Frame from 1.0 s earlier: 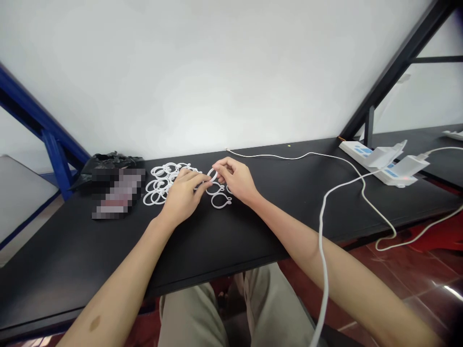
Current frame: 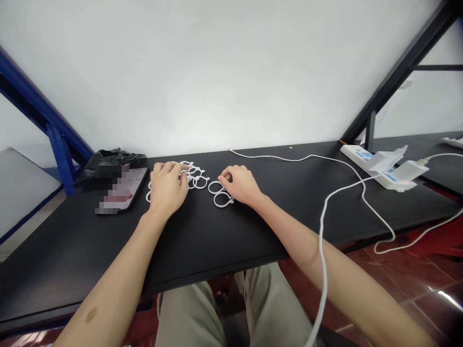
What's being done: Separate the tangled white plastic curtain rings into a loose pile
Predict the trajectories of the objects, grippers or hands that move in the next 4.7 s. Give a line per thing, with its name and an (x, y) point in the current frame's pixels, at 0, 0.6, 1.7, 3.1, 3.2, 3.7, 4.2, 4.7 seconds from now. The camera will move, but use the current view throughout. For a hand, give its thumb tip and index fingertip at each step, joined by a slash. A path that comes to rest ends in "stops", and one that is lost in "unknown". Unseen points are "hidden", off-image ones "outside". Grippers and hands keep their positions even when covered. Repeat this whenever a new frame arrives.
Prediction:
white plastic curtain ring: (216, 187) (216, 182) (216, 181) (186, 164) hidden hidden hidden hidden
left hand: (185, 172)/(189, 170) (213, 187)/(215, 189) (217, 184)/(217, 190) (190, 170)/(190, 171) (181, 172)/(180, 172) (181, 176)/(178, 178) (176, 177)/(173, 179) (176, 180)/(171, 182)
right hand: (222, 177)/(223, 179) (223, 180)/(220, 179) (216, 170)/(217, 175) (222, 164)/(223, 170) (226, 166)/(228, 173) (232, 175)/(240, 178) (231, 173)/(236, 178) (235, 187)/(233, 183)

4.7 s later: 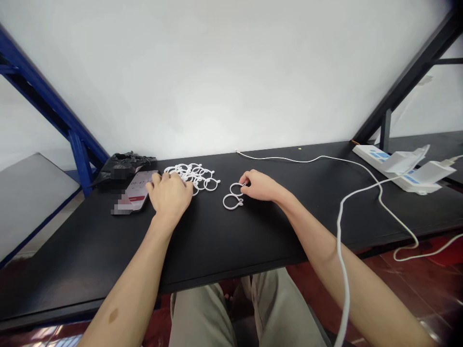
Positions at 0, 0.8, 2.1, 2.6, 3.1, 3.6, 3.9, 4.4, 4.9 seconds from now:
white plastic curtain ring: (237, 190) (219, 177) hidden hidden hidden hidden hidden hidden hidden
white plastic curtain ring: (231, 201) (231, 201) (231, 201) (231, 201) (227, 195) (222, 180) (220, 177) (224, 184) hidden
left hand: (185, 182)/(180, 184) (218, 186)/(221, 185) (195, 172)/(195, 175) (192, 173)/(195, 174) (205, 176)/(209, 174) (225, 187)/(224, 192) (222, 182)/(222, 186) (227, 188)/(226, 192) (205, 177)/(204, 178)
right hand: (243, 189)/(241, 185) (226, 180)/(226, 178) (226, 177)/(225, 176) (224, 184)/(231, 190) (230, 188)/(229, 191) (227, 171)/(225, 176) (224, 175)/(222, 174) (225, 176)/(226, 181) (225, 179)/(225, 180)

